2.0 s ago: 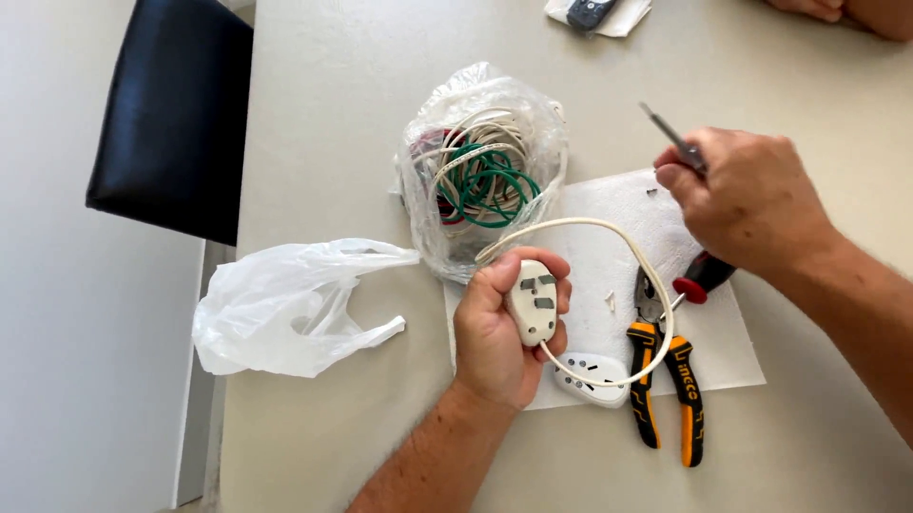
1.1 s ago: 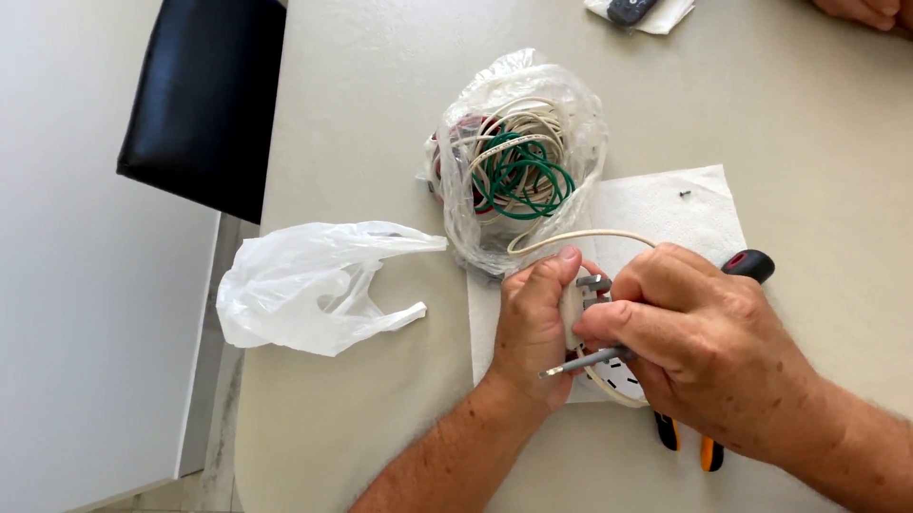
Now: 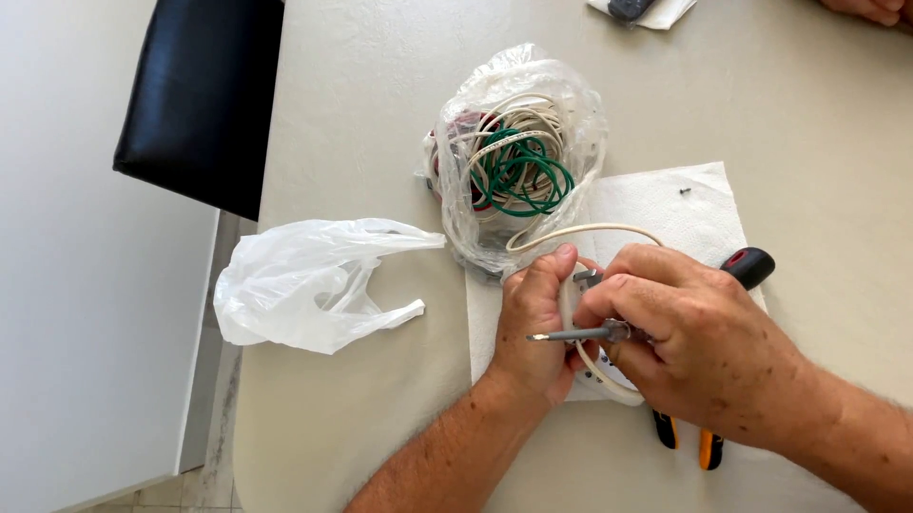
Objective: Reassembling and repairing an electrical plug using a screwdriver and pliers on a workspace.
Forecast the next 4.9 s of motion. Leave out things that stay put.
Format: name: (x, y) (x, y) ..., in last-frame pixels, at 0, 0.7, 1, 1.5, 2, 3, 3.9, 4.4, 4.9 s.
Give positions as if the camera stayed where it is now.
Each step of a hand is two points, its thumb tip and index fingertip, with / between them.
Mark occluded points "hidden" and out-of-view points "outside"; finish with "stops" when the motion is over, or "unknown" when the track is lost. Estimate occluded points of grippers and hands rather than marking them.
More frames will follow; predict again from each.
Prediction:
small gray tester screwdriver: (605, 332) (612, 336) (612, 327) (699, 330) (679, 331) (663, 333) (662, 338) (645, 345) (646, 351)
left hand: (566, 247)/(593, 279) (573, 253)/(596, 286) (576, 255)/(601, 285) (568, 249)/(596, 278) (570, 250)/(595, 281) (572, 255)/(589, 284) (570, 259)/(580, 286) (551, 259)/(584, 284) (560, 267)/(590, 292)
right hand: (604, 323)/(588, 328) (604, 332)/(598, 334) (599, 324)/(599, 327) (688, 332)/(710, 315) (693, 334)/(692, 311) (677, 336)/(677, 316) (669, 358)/(681, 342) (666, 365)/(702, 364) (661, 360)/(692, 384)

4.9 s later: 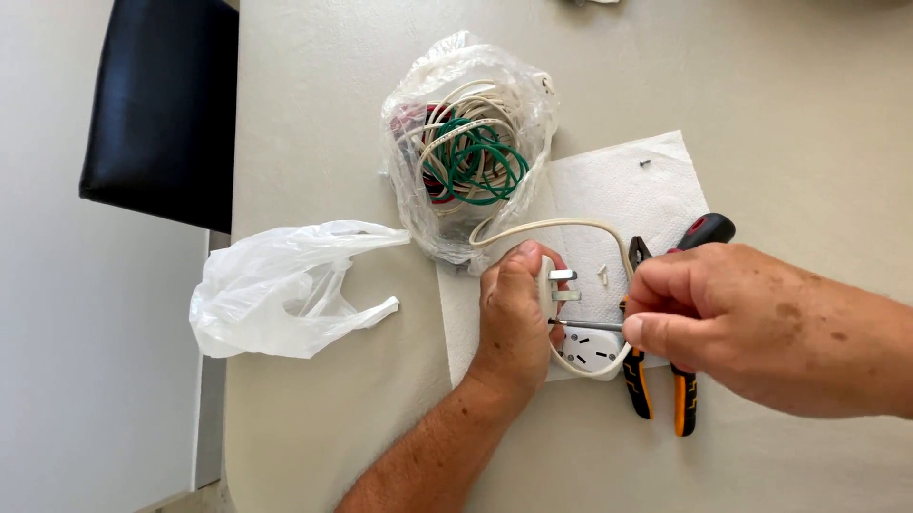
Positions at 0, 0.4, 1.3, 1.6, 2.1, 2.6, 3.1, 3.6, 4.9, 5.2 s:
white plug with cord: (548, 292) (534, 290) (538, 292) (540, 291) (537, 288) (542, 275) (552, 283) (561, 286) (587, 316) (590, 314)
small gray tester screwdriver: (613, 326) (590, 323) (604, 332) (608, 334) (611, 309) (667, 142) (637, 158) (641, 152) (653, 304) (656, 304)
left hand: (525, 251)/(557, 273) (513, 244)/(546, 268) (515, 251)/(554, 277) (520, 251)/(556, 280) (520, 241)/(549, 260) (522, 230)/(552, 232) (528, 229)/(564, 244) (543, 234)/(577, 250) (576, 247)/(604, 273) (572, 245)/(611, 268)
right hand: (629, 334)/(660, 355) (663, 344)/(618, 308) (623, 334)/(639, 382) (620, 335)/(625, 387) (642, 311)/(631, 335) (649, 163)/(664, 162) (642, 166)/(658, 167) (641, 162)/(661, 158) (593, 295)/(575, 292) (595, 293)/(580, 292)

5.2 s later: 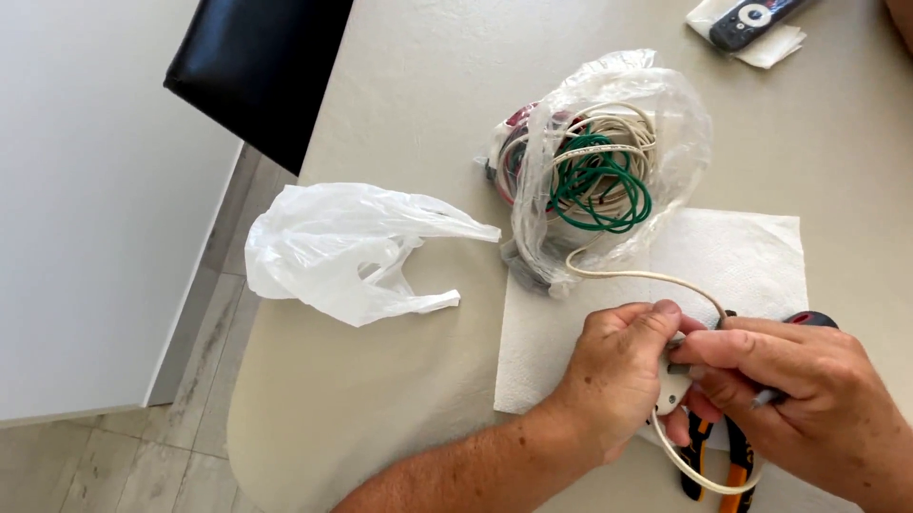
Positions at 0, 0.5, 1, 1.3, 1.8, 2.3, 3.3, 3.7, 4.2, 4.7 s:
white plug with cord: (672, 378) (685, 370) (685, 354) (672, 354) (663, 351) (660, 354) (666, 362) (664, 365) (671, 349) (673, 341)
small gray tester screwdriver: (767, 396) (782, 375) (797, 360) (776, 358) (763, 363) (757, 375) (729, 398) (727, 402) (759, 382) (744, 402)
left hand: (677, 303)/(707, 339) (678, 296)/(706, 326) (696, 343)/(716, 315) (680, 343)/(711, 313) (664, 343)/(692, 312) (659, 353)/(693, 298) (677, 350)/(711, 326) (678, 353)/(704, 331) (679, 352)/(715, 319) (680, 356)/(715, 311)
right hand: (696, 362)/(679, 355) (705, 343)/(684, 345) (721, 340)/(705, 336) (700, 331)/(685, 339) (691, 341)/(675, 338) (697, 343)/(682, 335) (707, 352)/(694, 354) (702, 355)/(688, 357) (704, 354)/(704, 348) (717, 348)/(706, 339)

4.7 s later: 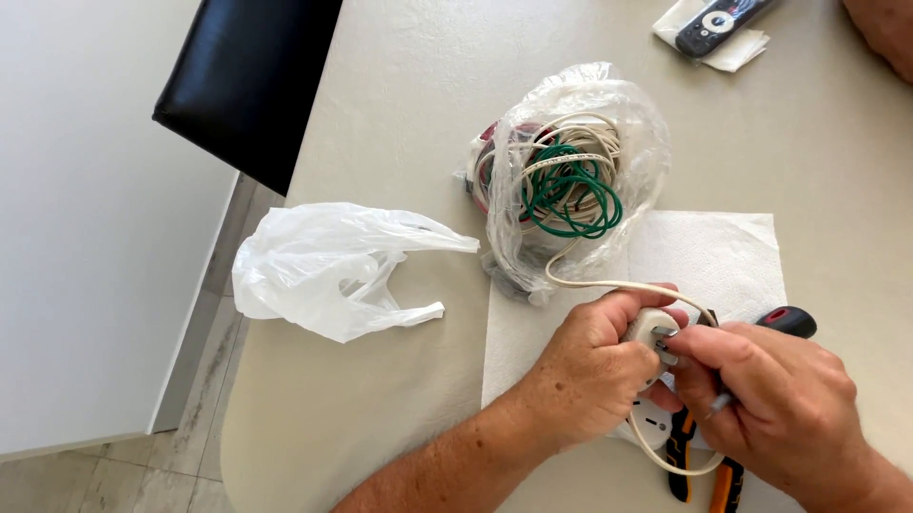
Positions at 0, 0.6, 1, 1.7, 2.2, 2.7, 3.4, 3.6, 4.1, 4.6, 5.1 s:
white plug with cord: (652, 342) (650, 344) (645, 349) (651, 354) (643, 353) (633, 363) hidden hidden hidden (629, 341) (635, 339)
small gray tester screwdriver: (722, 399) (691, 414) (679, 410) (682, 404) (684, 397) (654, 394) (663, 380) (655, 380) (640, 380) (682, 390) (709, 401)
left hand: (658, 357)/(692, 310) (655, 355)/(688, 305) (640, 352)/(683, 326) (641, 347)/(690, 326) (636, 341)/(679, 330) (642, 349)/(678, 357) (617, 347)/(662, 346) (622, 346)/(663, 348) (624, 339)/(660, 339) (633, 357)/(651, 307) (639, 369)/(652, 307)
right hand: (694, 347)/(682, 339) (675, 365)/(677, 338) (677, 366)/(670, 350) (677, 358)/(677, 348) (666, 361)/(664, 341) (661, 372)/(662, 357) (651, 347)/(659, 371) (676, 339)/(674, 371) (657, 365)/(640, 345) (672, 347)/(666, 339) (682, 345)/(672, 337)

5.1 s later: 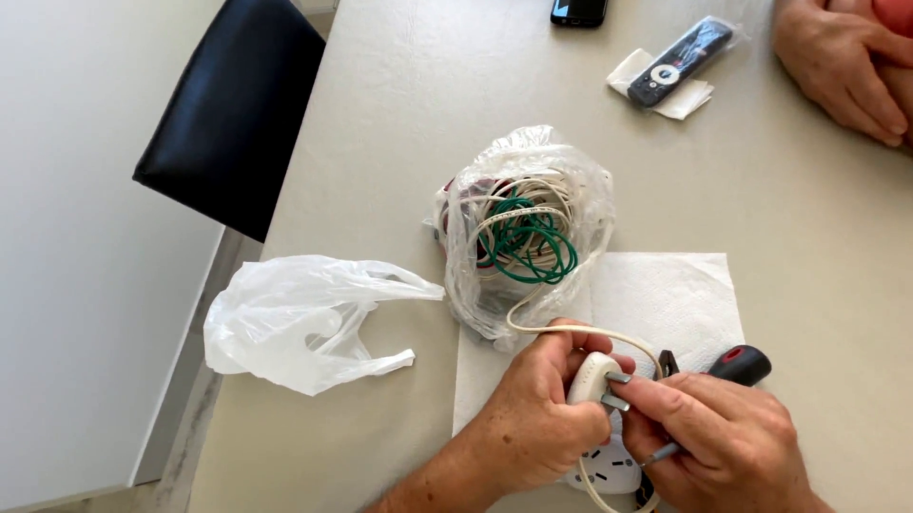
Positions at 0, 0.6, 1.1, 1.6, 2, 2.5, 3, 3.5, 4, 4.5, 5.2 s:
white plug with cord: (595, 388) (596, 390) (612, 391) (615, 391) (615, 393) (612, 393) (611, 392) (608, 396) (617, 393) (598, 377) (574, 369)
small gray tester screwdriver: (665, 452) (646, 458) (658, 476) (670, 466) (692, 424) (694, 416) (679, 429) (675, 423) (769, 388) (770, 351) (645, 383)
left hand: (598, 419)/(611, 354) (598, 425)/(617, 362) (620, 421)/(637, 363) (618, 419)/(634, 358) (624, 422)/(636, 363) (622, 422)/(632, 366) (628, 440)/(625, 361) (628, 420)/(629, 367) (626, 412)/(629, 360) (603, 398)/(613, 346) (568, 399)/(600, 353)
right hand: (638, 393)/(627, 386) (622, 415)/(621, 391) (631, 427)/(640, 395) (636, 398)/(645, 394) (648, 395)/(634, 390) (650, 401)/(647, 398) (648, 409)/(636, 398) (642, 402)/(632, 402) (681, 373)/(683, 358) (710, 350)/(693, 341) (634, 396)/(663, 409)

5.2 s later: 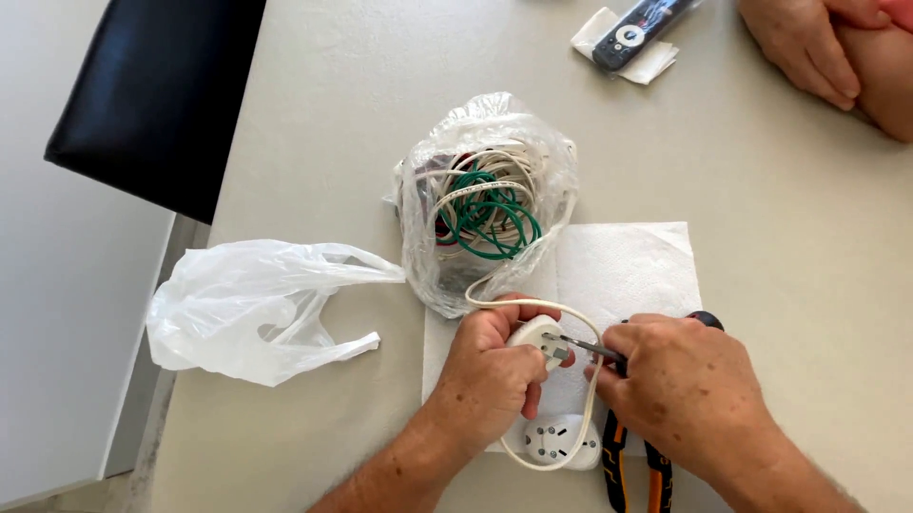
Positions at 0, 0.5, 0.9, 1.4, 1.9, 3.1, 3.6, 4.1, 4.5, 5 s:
white plug with cord: (538, 345) (527, 337) (530, 340) (550, 348) (553, 349) (567, 344) stops
small gray tester screwdriver: (608, 353) (591, 352) (652, 339) (657, 378) (664, 382) (601, 401) (601, 403) (605, 405) (610, 411) (613, 429)
left hand: (531, 375)/(563, 328) (524, 372)/(557, 322) (527, 367)/(565, 329) (551, 366)/(576, 325) (552, 379)/(570, 324) (565, 367)/(567, 337) (564, 365)/(568, 337) (562, 367)/(574, 337) stops
right hand: (597, 366)/(624, 377) (598, 362)/(617, 380) (623, 352)/(630, 361) (597, 370)/(591, 370) (605, 373)/(594, 373) (645, 355)/(598, 343) (640, 355)/(592, 342) (633, 338)/(587, 350) (602, 344)/(596, 358) (593, 353)/(591, 356)

